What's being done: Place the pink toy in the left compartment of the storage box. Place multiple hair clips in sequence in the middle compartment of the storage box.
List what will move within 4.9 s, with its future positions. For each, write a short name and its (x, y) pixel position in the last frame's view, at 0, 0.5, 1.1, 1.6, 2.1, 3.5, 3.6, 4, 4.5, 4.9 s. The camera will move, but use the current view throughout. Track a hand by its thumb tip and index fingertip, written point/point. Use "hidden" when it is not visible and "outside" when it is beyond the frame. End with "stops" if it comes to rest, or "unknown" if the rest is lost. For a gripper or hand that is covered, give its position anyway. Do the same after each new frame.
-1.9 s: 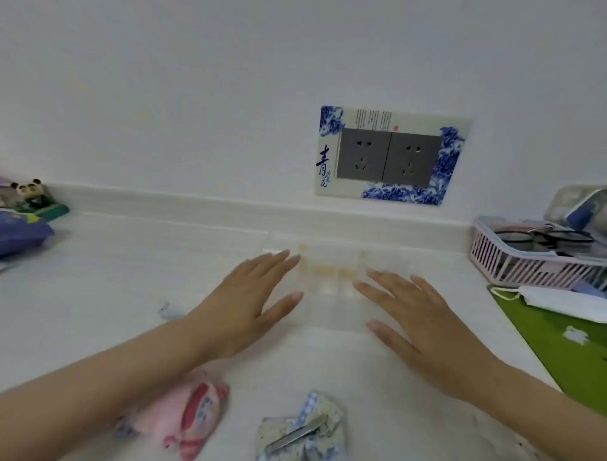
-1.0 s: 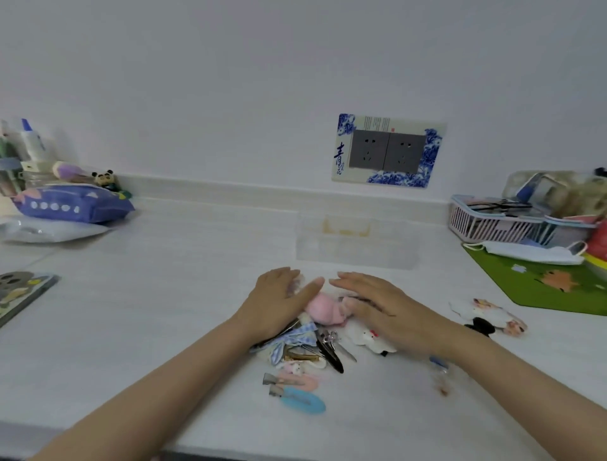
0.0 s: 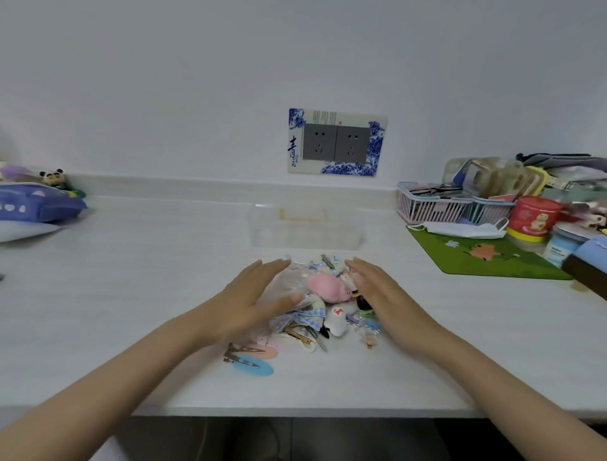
pink plush toy: (328, 286) (324, 284) (310, 220) (270, 185) (264, 202) (260, 228) stops
blue gingham bow clip: (327, 265) (327, 265) (327, 265) (327, 265) (327, 265) (322, 263) (326, 260) (313, 223) (358, 204) (354, 218)
blue gingham bow clip: (303, 315) (309, 313) (288, 309) stops
blue oval clip: (250, 365) (274, 345) stops
left hand: (298, 297)/(294, 258) (312, 283)/(311, 268) (301, 226)/(293, 219) (262, 196)/(257, 193) (252, 221)/(256, 201) (312, 247)/(318, 237) (317, 255)/(319, 233) (321, 229)/(318, 244) (326, 221)/(321, 211) (318, 231)/(318, 221)
right hand: (356, 275)/(343, 258) (347, 273)/(332, 274) (321, 228)/(324, 213) (274, 187)/(276, 171) (264, 201)/(266, 193) (320, 255)/(334, 265) (324, 241)/(331, 253) (336, 207)/(327, 208) (360, 188)/(362, 189) (348, 200)/(348, 204)

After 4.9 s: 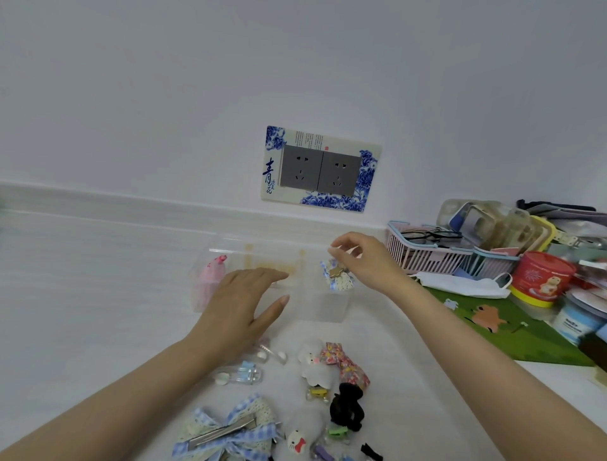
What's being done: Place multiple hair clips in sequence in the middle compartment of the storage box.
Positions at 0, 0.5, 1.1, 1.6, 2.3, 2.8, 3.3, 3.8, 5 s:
blue gingham bow clip: (337, 273) (334, 308) stops
blue gingham bow clip: (226, 433) (226, 433) (239, 423) (317, 311) (336, 274) (333, 286) stops
pink floral bow clip: (345, 365) (345, 365) (345, 365) (345, 365) (345, 365) (345, 365) (344, 363) (342, 293) (312, 310)
left hand: (287, 299)/(290, 277) (288, 305)/(293, 288) (243, 435)/(237, 414) (318, 308)/(327, 316) (300, 301)/(299, 282) (299, 301)/(297, 284) (299, 306)/(297, 288) (289, 306)/(288, 276) (326, 380)/(315, 327)
right hand: (330, 248)/(331, 251) (343, 271)/(329, 282) (279, 395)/(268, 379) (331, 298)/(321, 300) (323, 256)/(327, 261) (336, 265)/(326, 278) (333, 355)/(345, 361) (340, 293)/(346, 269) (321, 350)/(327, 362)

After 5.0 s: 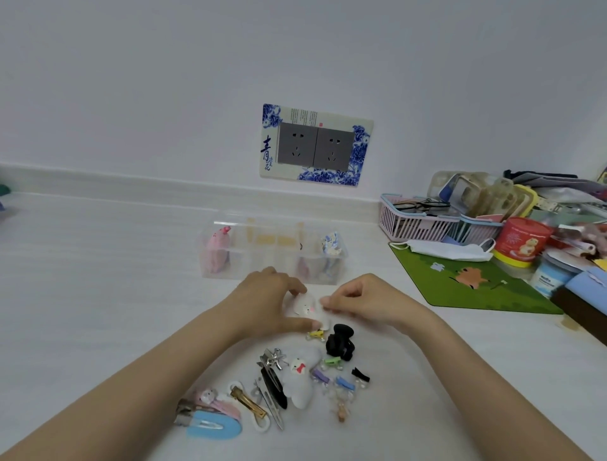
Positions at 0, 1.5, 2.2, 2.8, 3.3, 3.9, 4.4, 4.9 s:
round white plush clip: (309, 308) (309, 243) (309, 243) hidden hidden hidden hidden hidden
white plush clip with red bow: (300, 377) (300, 377) (309, 346) (318, 231) (310, 240) (305, 245) stops
black claw clip: (340, 342) (340, 342) (340, 342) (340, 342) (340, 342) (340, 342) (317, 267) (287, 242)
left hand: (322, 323)/(313, 284) (308, 294)/(304, 289) (308, 376)/(302, 353) (286, 248)/(279, 234) (276, 268)/(272, 247) (300, 285)/(303, 267) (285, 273)/(288, 253) (251, 264)/(251, 240)
right hand: (318, 300)/(323, 311) (315, 263)/(310, 264) (308, 353)/(310, 336) (323, 214)/(327, 210) (310, 223)/(311, 232) (326, 326)/(317, 312) (320, 279)/(318, 254) (282, 242)/(280, 235)

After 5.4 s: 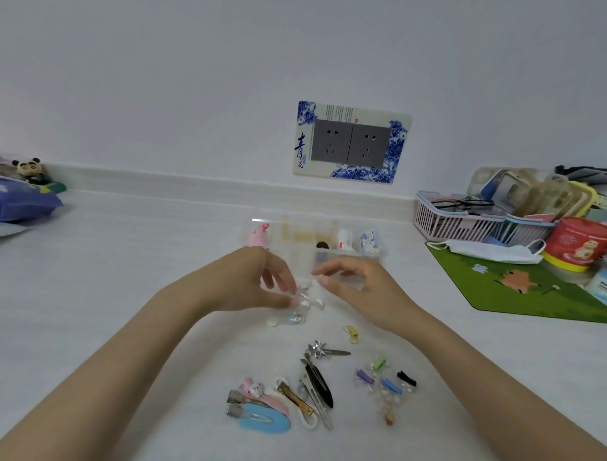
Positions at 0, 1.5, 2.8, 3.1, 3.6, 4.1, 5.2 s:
translucent pale blue clip: (294, 286) (294, 286) (294, 286) (291, 285) (301, 263) (308, 222) hidden
clear clip with white tip: (314, 301) (314, 301) (314, 301) (314, 301) (314, 301) (314, 301) (313, 255)
left hand: (299, 303)/(298, 294) (282, 309)/(279, 296) (283, 275)/(289, 265) (284, 291)/(288, 277) (285, 264)/(294, 263) (282, 255)/(287, 249) (295, 263)/(299, 256)
right hand: (318, 279)/(310, 276) (297, 226)/(297, 235) (305, 223)/(309, 233) (327, 232)/(318, 245) (319, 262)/(313, 247) (316, 215)/(318, 211) (322, 247)/(330, 241)

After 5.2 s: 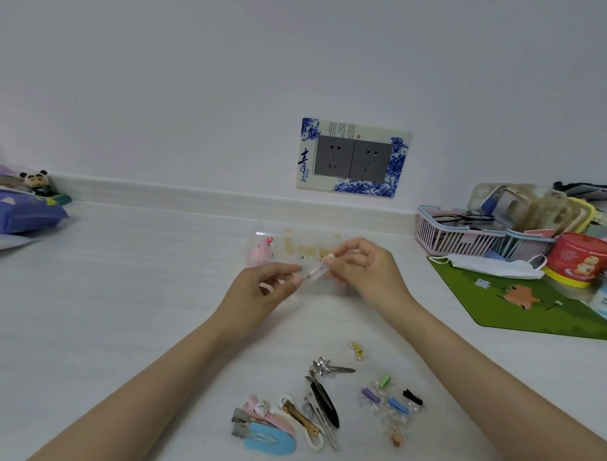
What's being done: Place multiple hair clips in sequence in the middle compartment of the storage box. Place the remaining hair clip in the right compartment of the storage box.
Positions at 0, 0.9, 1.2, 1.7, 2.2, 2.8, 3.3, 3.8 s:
small yellow clip: (357, 350) (357, 350) (355, 348) (351, 327) (344, 260) hidden hidden hidden
small green clip: (383, 382) (383, 382) (383, 382) (383, 382) (383, 382) (383, 382) (374, 356) (338, 262)
small purple clip: (370, 395) (370, 395) (370, 395) (370, 395) (370, 395) (370, 395) (355, 373) (320, 339)
silver bow-topped clip: (328, 367) (328, 367) (328, 367) (328, 367) (328, 367) hidden hidden (301, 334)
clear plastic storage box: (316, 257) (316, 257) (316, 257) (316, 262) (316, 276) stops
left hand: (300, 278)/(304, 271) (323, 313)/(328, 306) (316, 286)/(312, 251) (322, 276)/(314, 250) (327, 294)/(314, 262) (366, 367)/(370, 344) (363, 376)/(351, 366) (329, 345)/(321, 338)
right hand: (327, 262)/(334, 255) (345, 321)/(341, 317) (351, 354)/(345, 341) (344, 335)/(340, 322) (342, 262)/(340, 259) (395, 392)/(382, 377) (377, 357)/(383, 356) (337, 261)/(337, 262)

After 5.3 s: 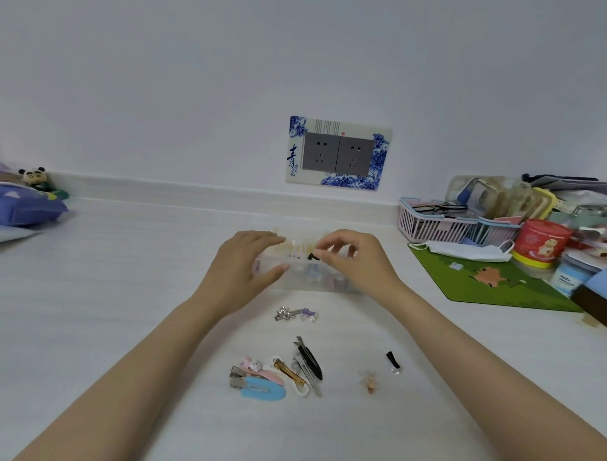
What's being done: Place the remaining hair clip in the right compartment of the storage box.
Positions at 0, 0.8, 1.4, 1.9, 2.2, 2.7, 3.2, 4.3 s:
small purple clip: (308, 314) (309, 313) (315, 240) hidden hidden hidden hidden hidden
silver bow-topped clip: (287, 314) (287, 314) (287, 314) (284, 309) (284, 265) (276, 253) hidden hidden
long black oval clip: (310, 360) (310, 360) (310, 360) (310, 360) (310, 360) (310, 360) (308, 357) (301, 272)
long silver clip: (307, 375) (307, 375) (307, 375) (307, 375) (307, 375) (307, 375) (307, 375) (268, 324)
left hand: (287, 264)/(284, 237) (287, 275)/(283, 244) (284, 271)/(284, 243) (260, 253)/(250, 228) (257, 250)/(253, 229) (258, 248)/(254, 231) (287, 261)/(275, 228) (273, 295)/(265, 308)
right hand: (316, 253)/(315, 250) (304, 318)/(309, 314) (313, 241)/(310, 237) (274, 318)/(276, 312) (273, 251)/(282, 247) (272, 233)/(271, 234) (308, 366)/(290, 334) (296, 254)/(298, 250)

